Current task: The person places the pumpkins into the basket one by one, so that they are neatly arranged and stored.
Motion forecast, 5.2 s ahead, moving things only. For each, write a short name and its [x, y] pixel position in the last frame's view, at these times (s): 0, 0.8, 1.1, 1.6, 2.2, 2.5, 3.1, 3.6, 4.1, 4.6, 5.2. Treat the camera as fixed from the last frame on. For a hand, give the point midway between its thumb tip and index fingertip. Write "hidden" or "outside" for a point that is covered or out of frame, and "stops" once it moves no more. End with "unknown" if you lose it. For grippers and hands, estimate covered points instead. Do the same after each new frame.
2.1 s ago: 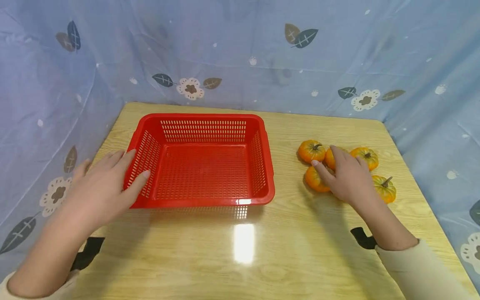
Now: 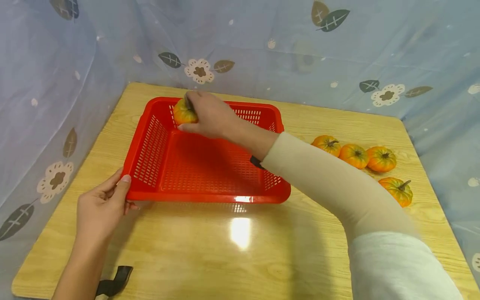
small orange pumpkin: [186, 113] [174, 136] [176, 136] stops
small orange pumpkin: [325, 146] [325, 146] [325, 146] [325, 146] [325, 146] [325, 146] [325, 146] [326, 146] [324, 141] [285, 105] [226, 103]
right hand: [184, 116] [169, 138] [170, 139] [165, 127] [226, 79] [296, 89] [328, 131] [327, 144] [323, 138] [281, 107] [222, 108]

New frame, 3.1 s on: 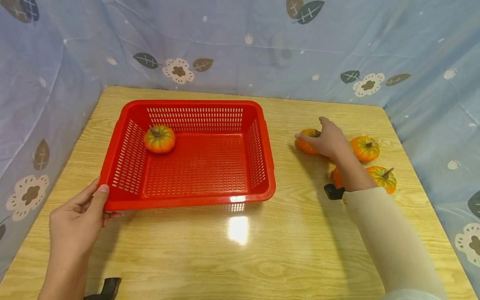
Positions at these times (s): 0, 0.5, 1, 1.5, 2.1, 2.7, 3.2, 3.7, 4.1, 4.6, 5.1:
small orange pumpkin: [308, 142] [309, 141] [306, 136] [261, 102] [200, 103] [187, 132] [186, 138] [187, 139] stops
right hand: [311, 125] [310, 138] [307, 132] [261, 103] [200, 108] [187, 134] [186, 140] [189, 142] [189, 144] [189, 127] [209, 95]

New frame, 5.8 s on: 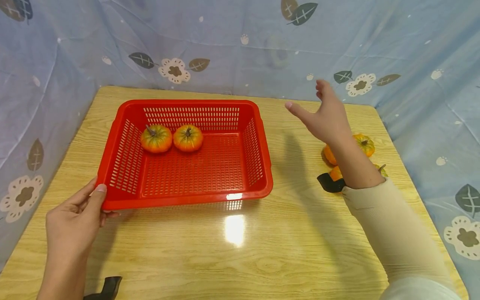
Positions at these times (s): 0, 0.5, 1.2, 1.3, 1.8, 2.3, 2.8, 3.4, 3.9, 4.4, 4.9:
small orange pumpkin: [333, 155] [333, 155] [336, 152] [336, 152] [334, 151] [321, 133] [282, 106] [234, 112] [224, 125] [220, 134] [218, 138]
right hand: [304, 90] [335, 129] [340, 147] [341, 148] [339, 149] [325, 131] [283, 106] [235, 113] [224, 126] [220, 134] [218, 139]

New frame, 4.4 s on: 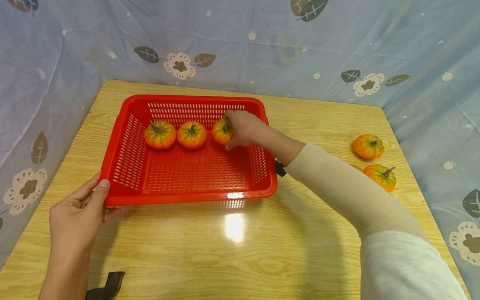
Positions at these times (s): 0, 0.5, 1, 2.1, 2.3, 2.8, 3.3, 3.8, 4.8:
small orange pumpkin: [355, 179] [355, 179] [355, 179] [355, 179] [355, 179] [355, 179] [355, 179] [354, 179] [331, 143]
right hand: [225, 132] [222, 137] [223, 138] [237, 111] [268, 103] [339, 125] [350, 160] [350, 169] [328, 136]

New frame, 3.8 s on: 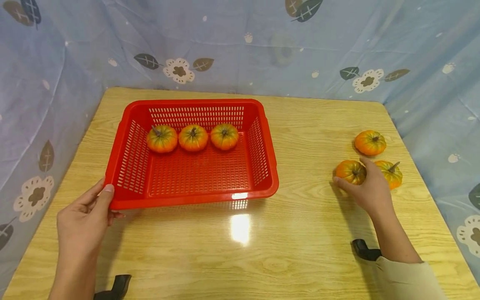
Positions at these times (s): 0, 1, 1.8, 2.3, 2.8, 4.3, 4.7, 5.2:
small orange pumpkin: [350, 174] [327, 139] [210, 114] [172, 132] [161, 165] [159, 176] stops
right hand: [352, 166] [327, 134] [206, 115] [167, 133] [156, 166] [153, 177] [148, 162] [180, 120]

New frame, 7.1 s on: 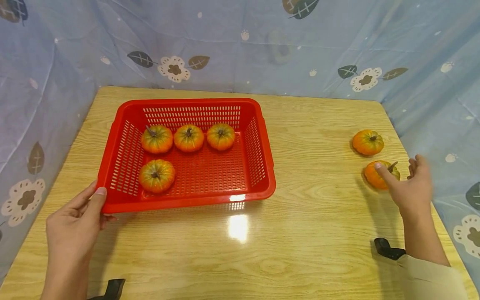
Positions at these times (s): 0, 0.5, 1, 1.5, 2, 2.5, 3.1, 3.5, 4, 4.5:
small orange pumpkin with long stem: [381, 175] [377, 174] [369, 170] [322, 140] [277, 116] [219, 125] [187, 141] [186, 157] [187, 167] [187, 171]
right hand: [402, 159] [388, 167] [380, 163] [327, 133] [277, 113] [211, 123] [180, 144] [183, 161] [183, 171] [184, 176]

